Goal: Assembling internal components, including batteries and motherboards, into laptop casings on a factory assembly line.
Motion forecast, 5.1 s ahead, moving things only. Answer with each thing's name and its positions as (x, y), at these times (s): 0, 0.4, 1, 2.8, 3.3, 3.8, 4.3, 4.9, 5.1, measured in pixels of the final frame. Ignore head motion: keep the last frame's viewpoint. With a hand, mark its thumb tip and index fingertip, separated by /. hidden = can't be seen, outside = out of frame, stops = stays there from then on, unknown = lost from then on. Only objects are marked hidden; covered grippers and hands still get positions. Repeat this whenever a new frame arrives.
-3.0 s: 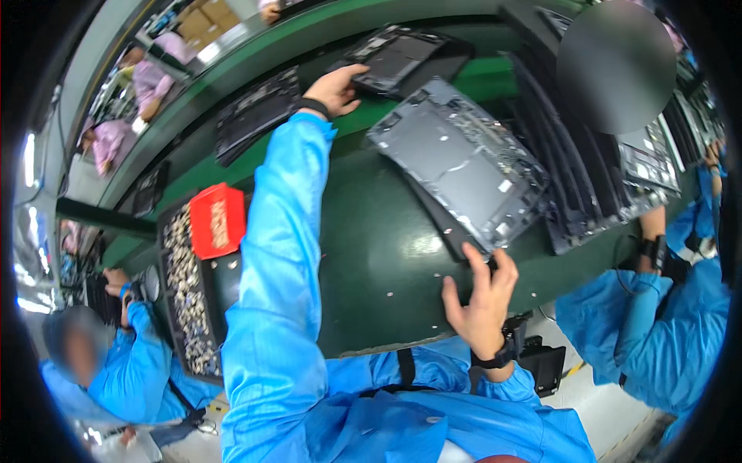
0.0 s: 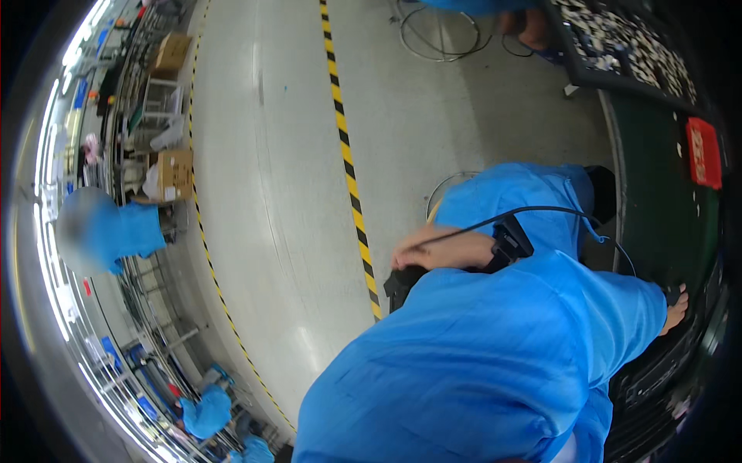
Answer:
small black flex cable: hidden hidden hidden hidden hidden hidden (588, 17) (677, 207) (661, 265)
left hand: (673, 327)/(682, 309) (672, 297)/(680, 277) (658, 299)/(668, 283) unknown
right hand: (651, 336)/(654, 361) (674, 251)/(679, 264) (656, 288)/(665, 289) (540, 250)/(537, 240) (542, 258)/(538, 247) (540, 254)/(537, 245) (549, 274)/(546, 269) (666, 211)/(692, 208) (663, 255)/(683, 254)

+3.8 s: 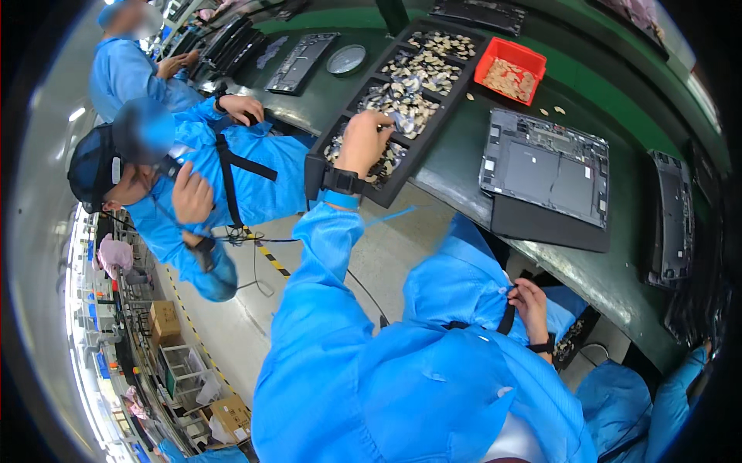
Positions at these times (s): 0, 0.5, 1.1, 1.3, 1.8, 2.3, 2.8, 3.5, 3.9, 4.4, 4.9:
small black flex cable: hidden (387, 116) (540, 170) (577, 215) (581, 196) (564, 170) (557, 143) (556, 121) (551, 121) (568, 134) (560, 133)
left hand: (387, 130)/(387, 119) (387, 121)/(383, 109) (538, 151)/(541, 140) (576, 178)/(577, 173) (572, 192)/(577, 176) (556, 166)/(564, 154) (549, 140)/(555, 126) (549, 128)/(552, 107) (539, 112)/(539, 105) (559, 134)/(565, 121) (550, 122)/(552, 117)
right hand: (520, 286)/(513, 282) (524, 301)/(520, 299) (535, 185)/(548, 154) (572, 206)/(585, 183) (587, 201)/(579, 190) (561, 185)/(562, 165) (565, 153)/(560, 134) (563, 134)/(558, 120) (558, 131)/(554, 118) (562, 136)/(559, 123) (566, 142)/(561, 130)

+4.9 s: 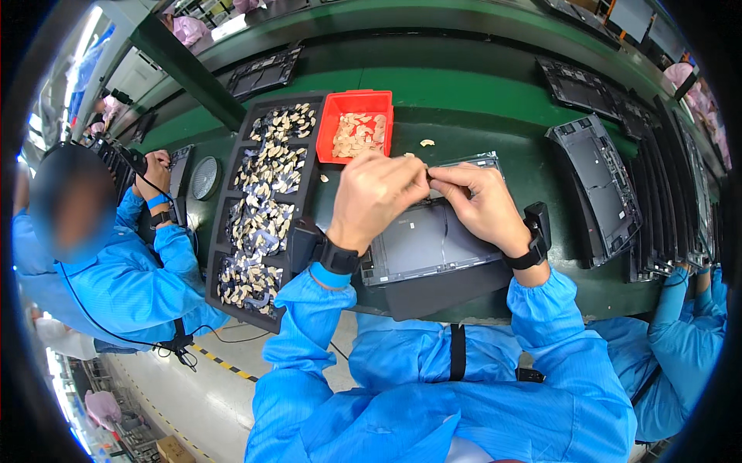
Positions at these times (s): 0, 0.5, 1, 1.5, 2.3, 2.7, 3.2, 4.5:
open laptop casing on a black foam pad: (432, 222) (432, 222) (435, 236) (431, 286) (430, 289) (429, 290) (427, 289) (429, 280)
small black flex cable: (429, 177) (421, 147) (537, 221) (481, 259) (467, 257) (466, 258) (473, 260) hidden
left hand: (412, 171)/(412, 166) (428, 160)/(429, 168) (460, 221)/(463, 181) (448, 277)/(458, 250) (445, 281)/(449, 256) (444, 282)/(449, 256) (443, 277)/(456, 251) (476, 323)/(488, 272)
right hand: (440, 183)/(429, 171) (448, 169)/(439, 150) (538, 204)/(528, 190) (489, 259)/(490, 254) (473, 252)/(473, 253) (469, 253)/(469, 254) (491, 250)/(495, 237) (506, 252)/(512, 239)

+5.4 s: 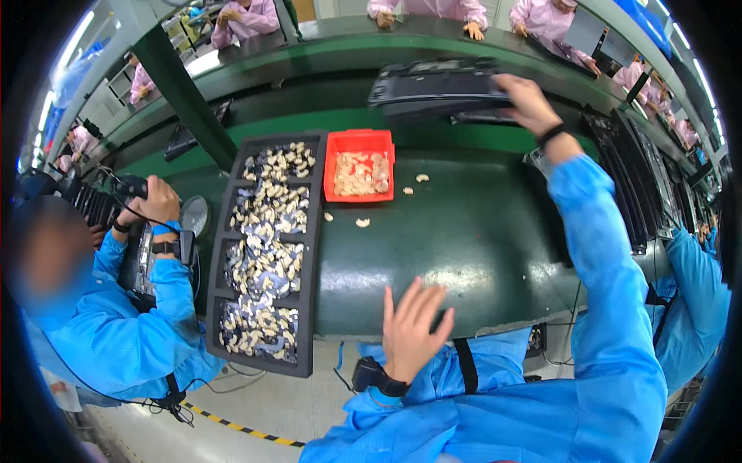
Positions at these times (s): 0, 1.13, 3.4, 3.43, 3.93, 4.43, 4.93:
open laptop casing on a black foam pad: (438, 87) (336, 101) stops
open laptop casing on a black foam pad: (485, 117) (528, 106) (477, 265) stops
small black flex cable: hidden hidden (449, 253) (448, 253) (440, 251) (463, 240) (461, 255)
left hand: (453, 315)/(449, 292) (305, 319)/(299, 312) (447, 255)/(443, 239) (448, 256)/(442, 239) (422, 239)/(422, 239) (455, 250)/(461, 235) (453, 258)/(459, 243)
right hand: (494, 76)/(488, 79) (615, 151)/(612, 130) (461, 263)/(449, 240) (460, 263)/(448, 241) (452, 263)/(437, 241) (461, 247)/(451, 227) (466, 261)/(451, 244)

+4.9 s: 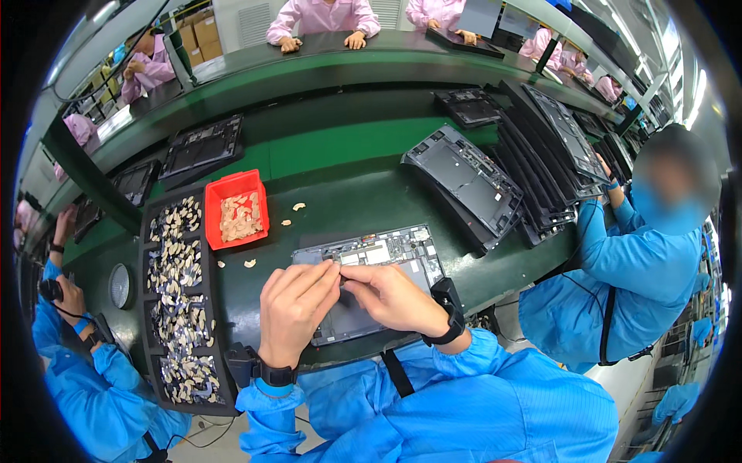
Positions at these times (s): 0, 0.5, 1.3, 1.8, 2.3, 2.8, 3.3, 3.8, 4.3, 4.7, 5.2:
open laptop casing on a black foam pad: (369, 284) (369, 284) (369, 284) (384, 328) stops
small black flex cable: (342, 279) (341, 250) (441, 254) (420, 294) (416, 300) stops
left hand: (335, 284)/(334, 269) (245, 218)/(240, 217) (381, 263)/(373, 223) (389, 323)/(404, 290) (387, 327)/(397, 300) stops
right hand: (350, 284)/(331, 270) (360, 268)/(346, 252) (441, 250)/(429, 241) (426, 283)/(424, 282) (413, 290)/(413, 290) stops

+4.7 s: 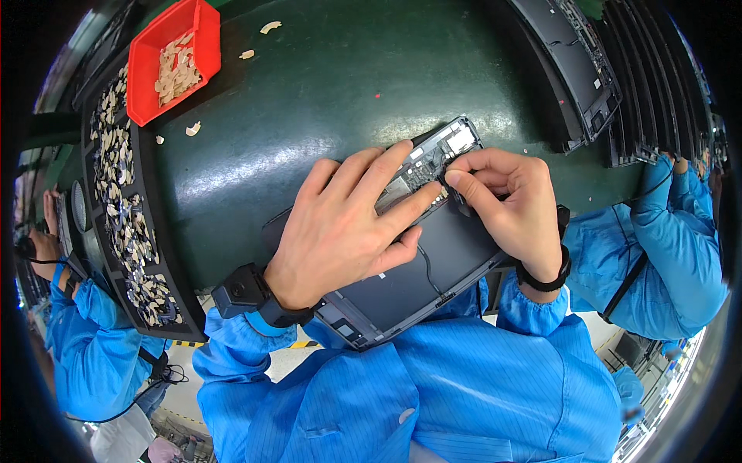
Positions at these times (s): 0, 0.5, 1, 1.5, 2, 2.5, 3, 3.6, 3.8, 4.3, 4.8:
open laptop casing on a black foam pad: (395, 234) (395, 235) (394, 234) (396, 231) (398, 231) (396, 232) (400, 237) (415, 232) stops
small black flex cable: (457, 196) (455, 196) (463, 195) (458, 198) (457, 199) (456, 199) (462, 189) (492, 193) (487, 194) hidden hidden
left hand: (400, 226)/(432, 189) (402, 227)/(431, 190) (406, 226)/(436, 185) (401, 229)/(435, 190) (402, 230)/(433, 191) (401, 225)/(433, 188) (418, 225)/(437, 181) (467, 221)/(472, 195) (466, 210)/(476, 190) (468, 219)/(479, 200) (470, 215)/(484, 198)
right hand: (453, 177)/(452, 174) (453, 176)/(451, 175) (458, 175)/(457, 172) (452, 179)/(454, 176) (454, 179)/(454, 178) (452, 179)/(452, 178) (492, 168)/(487, 146) (497, 208)/(496, 177) (485, 204)/(485, 180) (516, 180)/(519, 170) (514, 180)/(515, 170)

